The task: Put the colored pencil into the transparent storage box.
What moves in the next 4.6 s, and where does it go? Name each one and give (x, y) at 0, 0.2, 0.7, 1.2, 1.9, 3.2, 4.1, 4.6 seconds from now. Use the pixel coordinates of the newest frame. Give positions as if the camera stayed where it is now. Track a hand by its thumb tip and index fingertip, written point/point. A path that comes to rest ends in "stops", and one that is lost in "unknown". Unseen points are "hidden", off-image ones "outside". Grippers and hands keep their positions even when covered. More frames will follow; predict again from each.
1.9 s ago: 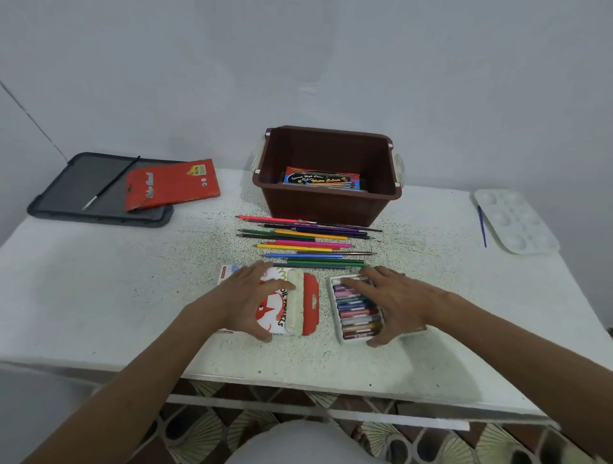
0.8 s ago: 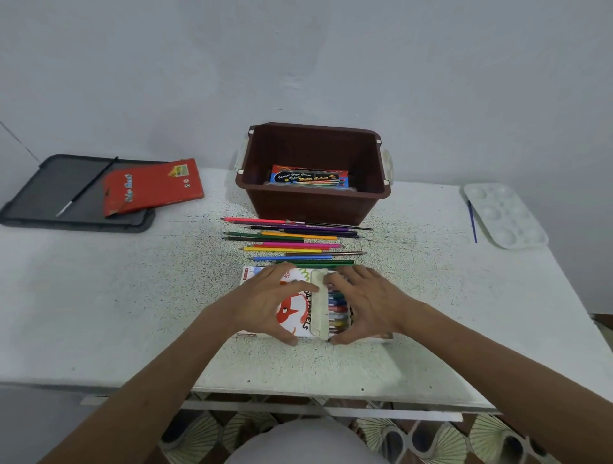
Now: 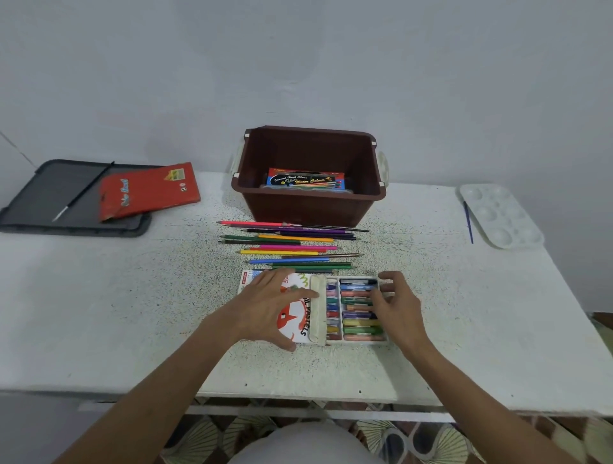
left hand: (297, 348)/(316, 290) (298, 347)/(317, 290) (298, 346)/(314, 289) (296, 345)/(313, 289) (296, 344)/(313, 289) (301, 347)/(313, 288) (300, 345)/(307, 276) (303, 341)/(310, 274)
right hand: (375, 287)/(378, 275) (361, 291)/(362, 281) (350, 297)/(338, 285) (347, 310)/(337, 289) (344, 315)/(337, 291) (336, 294)/(329, 276) (325, 295)/(336, 281) (330, 299)/(325, 300)

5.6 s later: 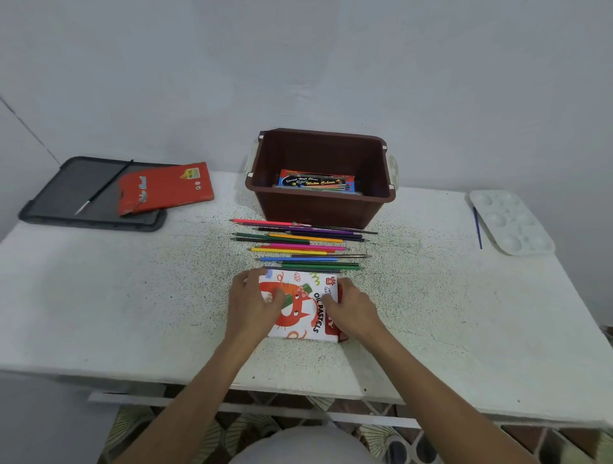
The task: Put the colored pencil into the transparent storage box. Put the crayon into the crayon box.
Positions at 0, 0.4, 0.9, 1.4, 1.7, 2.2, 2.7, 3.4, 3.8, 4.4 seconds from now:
white oil pastels box: (299, 305) (308, 305) (310, 306) (328, 245) (329, 179) (323, 154) (319, 177) stops
left hand: (283, 288)/(265, 269) (274, 287)/(265, 277) (277, 292)/(279, 280) (288, 228)/(290, 208) (298, 163)/(292, 144) (301, 146)/(300, 135) (313, 170)/(306, 166) (261, 152)/(266, 142) (152, 178)/(157, 170) (133, 203)/(128, 194)
right hand: (325, 292)/(333, 288) (342, 289)/(340, 288) (332, 297)/(338, 292) (367, 238)/(365, 240) (370, 170)/(368, 174) (346, 145)/(343, 155) (338, 168)/(341, 176) (322, 150)/(331, 136) (232, 162)/(234, 151) (174, 193)/(186, 177)

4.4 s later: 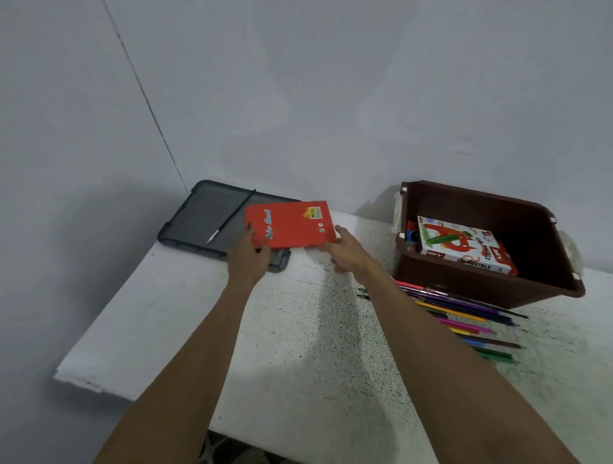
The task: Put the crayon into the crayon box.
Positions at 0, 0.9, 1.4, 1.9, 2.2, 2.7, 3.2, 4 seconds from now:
red colored pencil box: (289, 225) (366, 254) (470, 335) (476, 397) (470, 406) (459, 404) (459, 419) (447, 404)
left hand: (268, 242)/(260, 230) (313, 239)/(310, 233) (418, 300)/(412, 297) (441, 366)/(436, 360) (444, 385)/(426, 372) (447, 377)/(453, 357) (488, 433)/(459, 354) (448, 459)/(440, 382)
right hand: (317, 242)/(324, 224) (426, 277)/(420, 266) (574, 354)/(568, 347) (560, 385)/(551, 382) (551, 396)/(542, 395) (536, 415)/(529, 404) (535, 417)/(526, 412) (519, 399)/(522, 393)

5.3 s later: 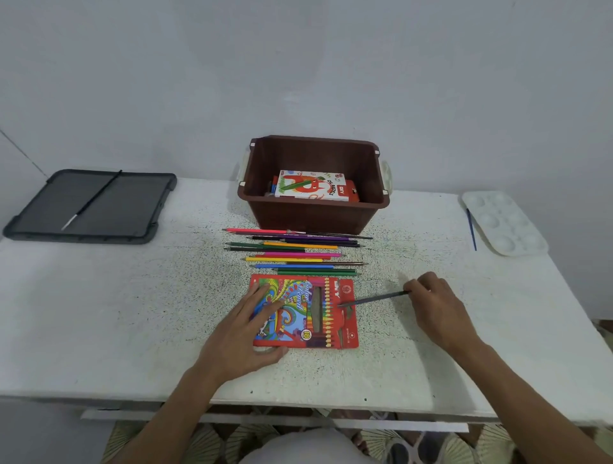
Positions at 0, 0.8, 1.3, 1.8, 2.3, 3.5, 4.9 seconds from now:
gray pencil: (374, 298) (321, 341) hidden hidden hidden hidden hidden
green pencil: (317, 274) (317, 274) (317, 274) (317, 274) (319, 275) (369, 331) hidden
right hand: (417, 301)/(411, 292) (358, 344)/(355, 337) (363, 326)/(357, 323) (355, 315)/(348, 310) (359, 280)/(362, 276) (403, 327)/(402, 325) (351, 282)/(355, 270)

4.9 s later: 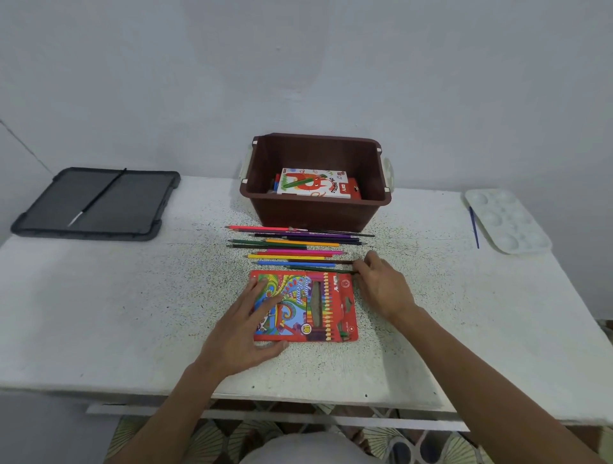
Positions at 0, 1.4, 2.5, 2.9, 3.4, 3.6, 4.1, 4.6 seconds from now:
dark green pencil: (322, 270) (317, 270) (374, 316) (347, 323) hidden hidden hidden hidden
brown pencil: (327, 261) (327, 261) (327, 261) (327, 261) (327, 261) (327, 261) (331, 262) (375, 288)
left hand: (288, 341)/(279, 292) (281, 282)/(278, 277) (292, 338)/(279, 286) (296, 335)/(282, 283) stops
right hand: (353, 278)/(356, 267) (358, 260)/(356, 255) (411, 320)/(404, 313) (356, 326)/(347, 319) (371, 301)/(361, 299) (366, 279)/(361, 266) (365, 273)/(365, 261) (417, 287)/(411, 278)

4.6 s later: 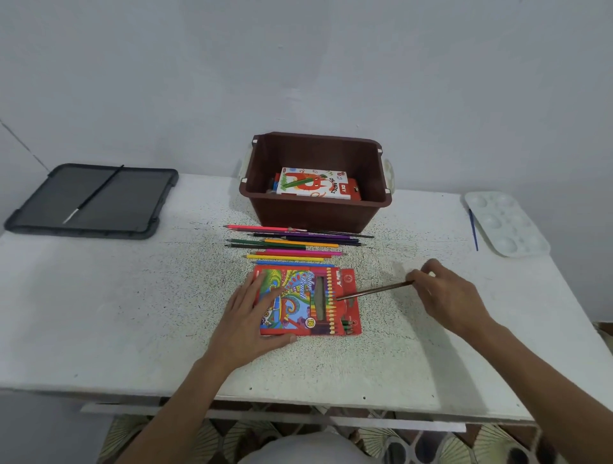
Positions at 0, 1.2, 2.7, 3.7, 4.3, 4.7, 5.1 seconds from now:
brown pencil: (374, 290) (347, 317) hidden hidden hidden hidden hidden
blue pencil: (294, 263) (294, 263) (296, 261) (308, 268) (386, 300) (340, 312) (322, 315)
left hand: (295, 336)/(280, 284) (295, 335)/(281, 283) (269, 258)/(271, 255) (301, 278)/(299, 270) (275, 298)/(267, 276) (275, 296)/(267, 277) (259, 268)/(263, 258)
right hand: (417, 289)/(410, 281) (361, 322)/(347, 312) (359, 308)/(349, 307) (353, 286)/(348, 274) (431, 307)/(424, 295) (368, 319)/(362, 310) (360, 318)/(349, 305)

